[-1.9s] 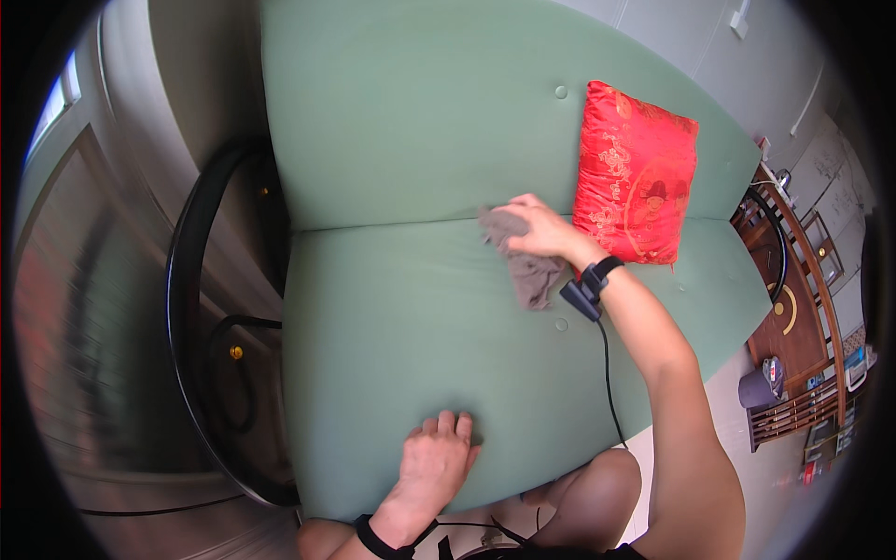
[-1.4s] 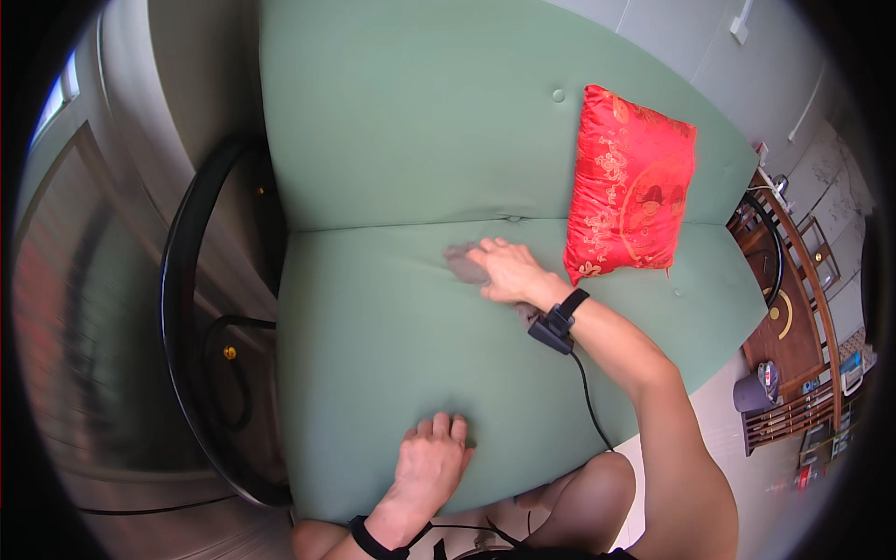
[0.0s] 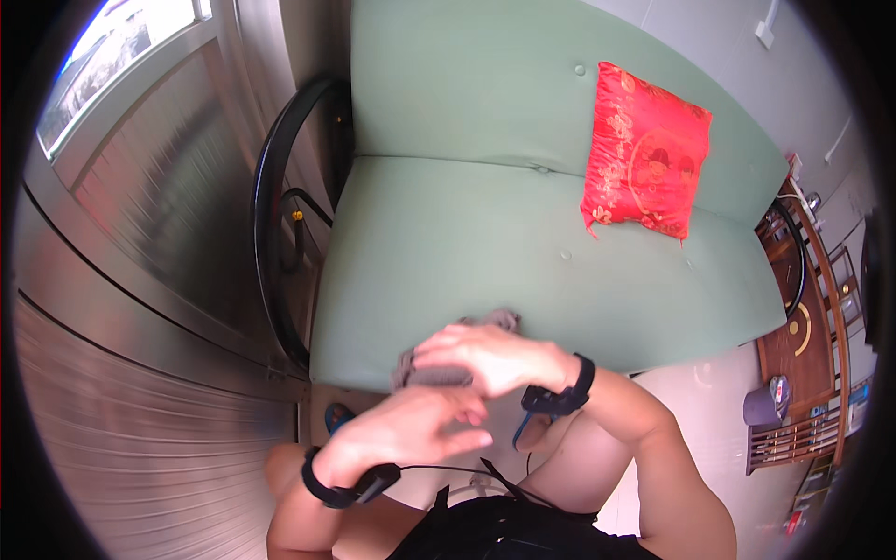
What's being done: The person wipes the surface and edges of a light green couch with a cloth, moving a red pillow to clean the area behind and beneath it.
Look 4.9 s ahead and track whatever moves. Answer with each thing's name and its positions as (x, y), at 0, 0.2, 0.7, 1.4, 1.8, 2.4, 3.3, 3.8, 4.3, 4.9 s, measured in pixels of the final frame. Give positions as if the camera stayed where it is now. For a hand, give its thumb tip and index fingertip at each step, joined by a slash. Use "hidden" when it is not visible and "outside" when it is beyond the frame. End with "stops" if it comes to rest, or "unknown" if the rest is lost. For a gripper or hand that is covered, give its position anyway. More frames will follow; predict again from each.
gray-brown cloth: (448, 367) (450, 294) (443, 309) (492, 330) (494, 318) (559, 342) (343, 330) (363, 323) (350, 285) (340, 267)
left hand: (484, 436)/(478, 416) (394, 337)/(390, 339) (429, 309)/(395, 259) (419, 311)/(426, 287) (498, 330)/(493, 288) (556, 371)/(579, 337) (326, 350)/(314, 311) (355, 348)/(341, 308) (342, 301)/(328, 265) (335, 285)/(319, 249)
right hand: (456, 383)/(422, 359) (448, 297)/(435, 269) (541, 268)/(538, 249) (631, 286)/(625, 272) (621, 295)/(613, 282) (626, 287)/(615, 272) (598, 286)/(585, 272) (569, 298)/(560, 282) (563, 306)/(555, 290) (571, 314)/(563, 298)

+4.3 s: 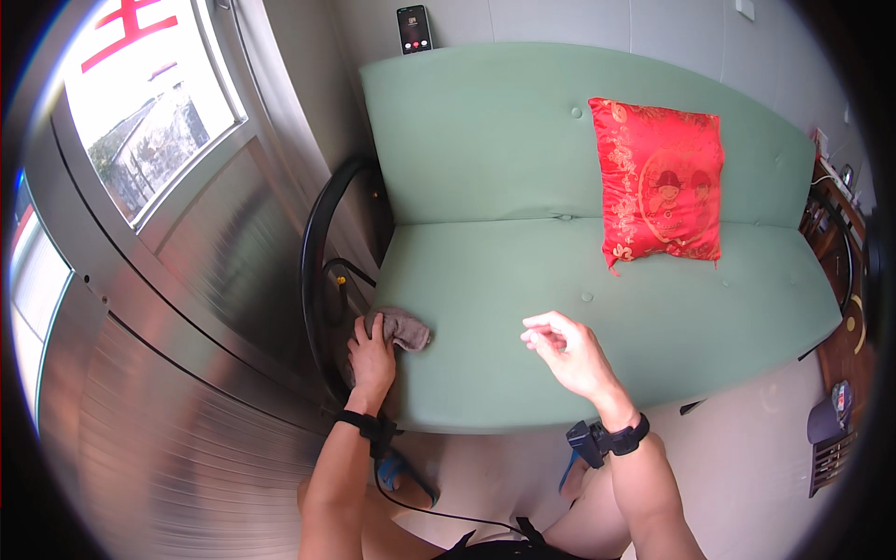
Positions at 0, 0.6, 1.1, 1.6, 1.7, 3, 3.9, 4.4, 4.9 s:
gray-brown cloth: (395, 330) (389, 317) (397, 349) (492, 396) (502, 397) (469, 347) (680, 319) (655, 312) (646, 318)
left hand: (390, 343)/(379, 316) (387, 331)/(373, 304) (394, 371)/(385, 342) (493, 431)/(510, 396) (507, 431)/(529, 397) (435, 335)/(476, 333) (336, 320)/(355, 314) (310, 306)/(319, 296) (317, 319)/(312, 313)
right hand: (535, 336)/(530, 324) (541, 342)/(537, 330) (540, 338)/(538, 326) (532, 346)/(528, 333) (534, 345)/(529, 332) (454, 387)/(480, 316) (671, 321)/(688, 293) (654, 330)/(661, 296) (648, 340)/(653, 309)

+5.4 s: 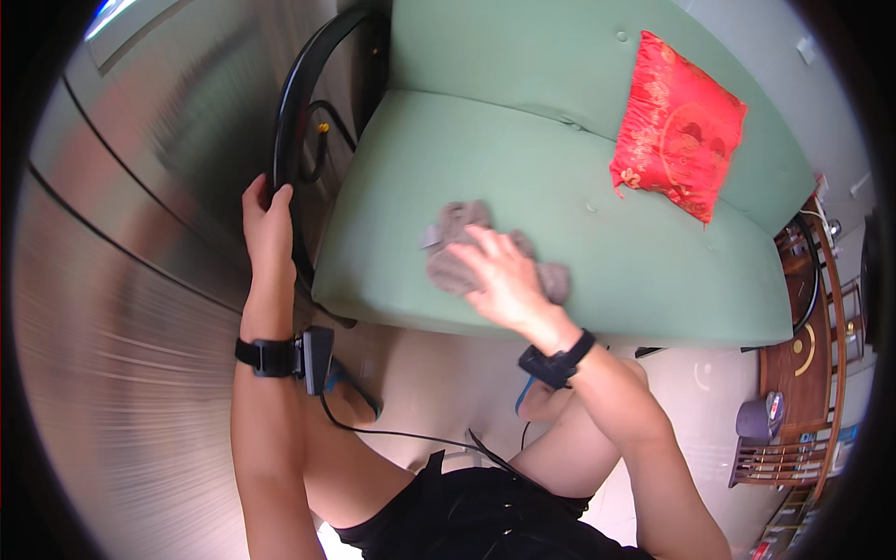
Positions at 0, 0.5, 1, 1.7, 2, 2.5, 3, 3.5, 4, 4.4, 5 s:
gray-brown cloth: (473, 252) (404, 276) (574, 226) (622, 209) (526, 228) (486, 296) (483, 292) (423, 310) (361, 295) (384, 285) (386, 290)
left hand: (284, 183)/(264, 176) (272, 186)/(255, 178) (266, 185)/(240, 179) (288, 197)/(239, 189) (304, 193)/(254, 184) (310, 194)/(257, 183) (316, 195)/(262, 182) (317, 198)/(263, 182) (314, 203)/(265, 178) stops
right hand: (476, 291)/(455, 247) (389, 323)/(360, 316) (605, 255)/(587, 232) (615, 230)/(621, 210) (528, 270)/(515, 231) (512, 348)/(471, 306) (508, 334)/(476, 280) (452, 347)/(404, 309) (413, 316)/(350, 291) (416, 329)/(367, 261) (402, 320)/(354, 277)

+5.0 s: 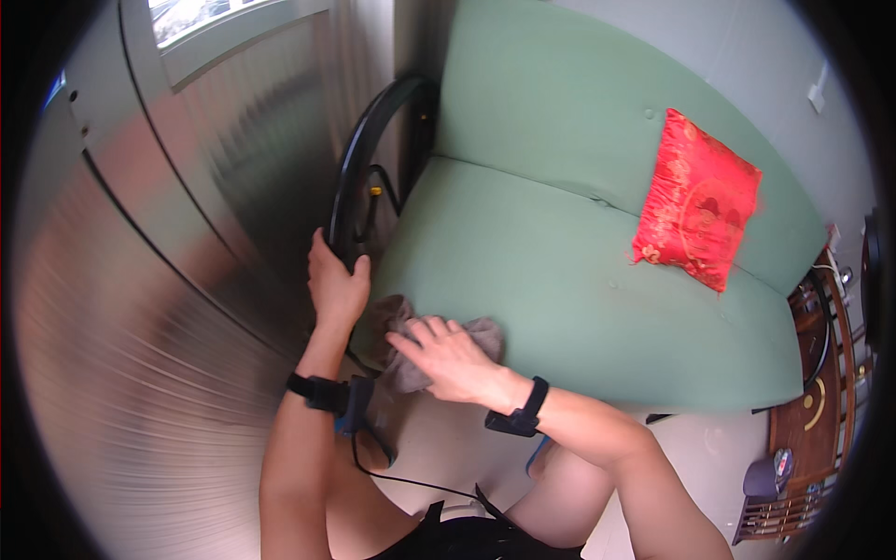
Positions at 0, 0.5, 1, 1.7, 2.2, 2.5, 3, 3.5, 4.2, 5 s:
gray-brown cloth: (423, 347) (413, 358) (439, 307) (449, 292) (409, 271) (443, 305) (456, 345) (514, 373) (699, 347) (593, 375)
left hand: (359, 258)/(314, 229) (353, 258)/(316, 229) (355, 258)/(320, 226) (359, 262)/(319, 228) (367, 262)/(327, 227) (370, 264)/(328, 227) (370, 261)/(330, 225) (409, 269)/(405, 238) (434, 308)/(429, 281) (439, 305)/(434, 279)
right hand: (433, 377)/(395, 333) (434, 381)/(396, 371) (457, 334)/(439, 298) (461, 318)/(450, 272) (423, 286)/(414, 245) (400, 323)/(381, 299) (417, 388)/(406, 379) (511, 399)/(500, 394) (691, 362)/(703, 340) (589, 400)/(572, 374)

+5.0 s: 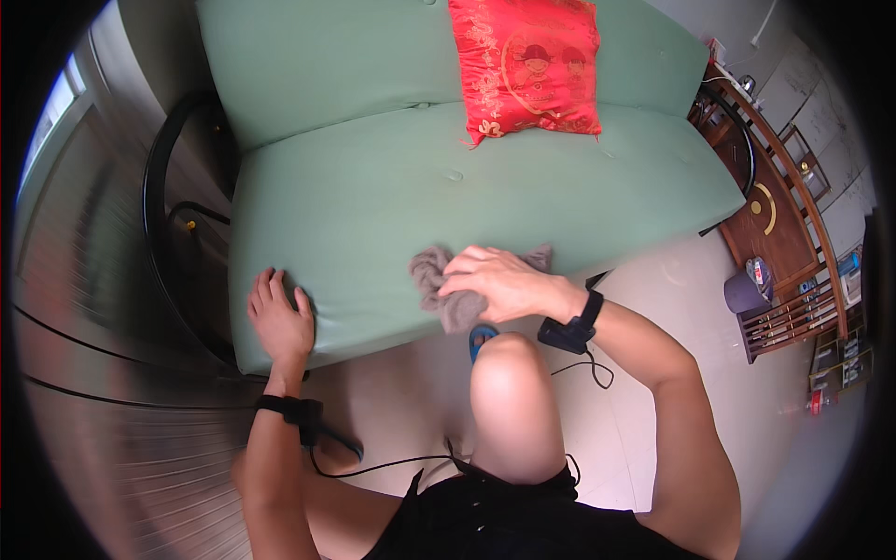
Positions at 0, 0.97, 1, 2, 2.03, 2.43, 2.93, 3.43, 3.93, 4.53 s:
gray-brown cloth: (455, 286) (641, 208) stops
red embroidered pillow: (528, 66) (528, 66) (528, 66) (528, 66) (528, 66) (528, 60) (446, 54) (341, 69) (291, 89) (285, 84)
right hand: (481, 307)/(445, 291) (638, 223)/(634, 194) (628, 215)/(622, 185) (577, 161)/(593, 151) (565, 143)/(586, 134) (495, 90)/(539, 68) (417, 90)/(430, 91) (276, 113)/(289, 112) (242, 153)/(249, 138) (458, 110)/(459, 104)

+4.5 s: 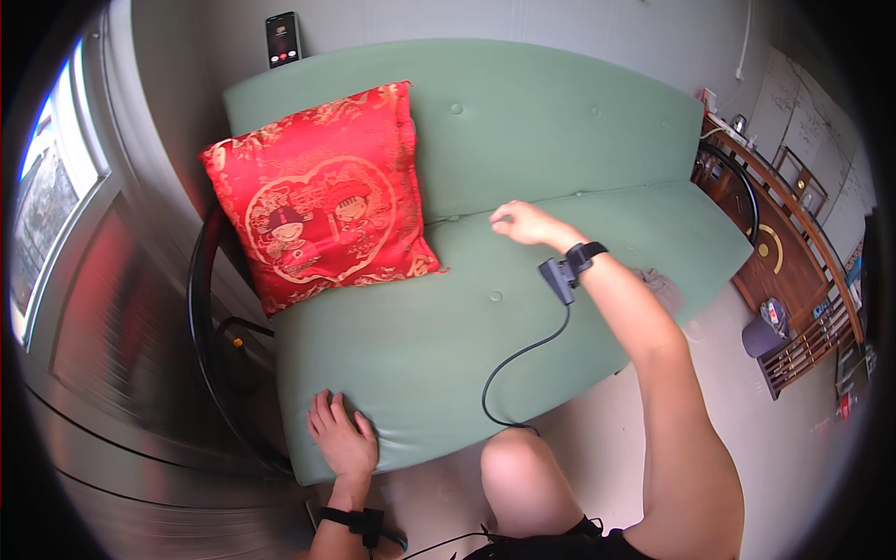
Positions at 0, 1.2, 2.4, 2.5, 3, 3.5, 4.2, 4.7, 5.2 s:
gray-brown cloth: (661, 291) (632, 295) (622, 313) (628, 316) (595, 270) (600, 270) (571, 263) (546, 283) (654, 278)
left hand: (357, 415)/(338, 396) (340, 417)/(326, 397) (470, 404)/(459, 378) (481, 399)/(468, 374) (486, 391)/(473, 369) (486, 393)/(472, 373) (470, 394)/(464, 374) stops
right hand: (493, 229)/(492, 221) (631, 318)/(638, 281) (628, 344)/(634, 293) (637, 345)/(642, 290) (608, 288)/(595, 245) (622, 287)/(604, 268) (592, 280)/(570, 259) (570, 294)/(556, 282) (658, 290)/(659, 267)

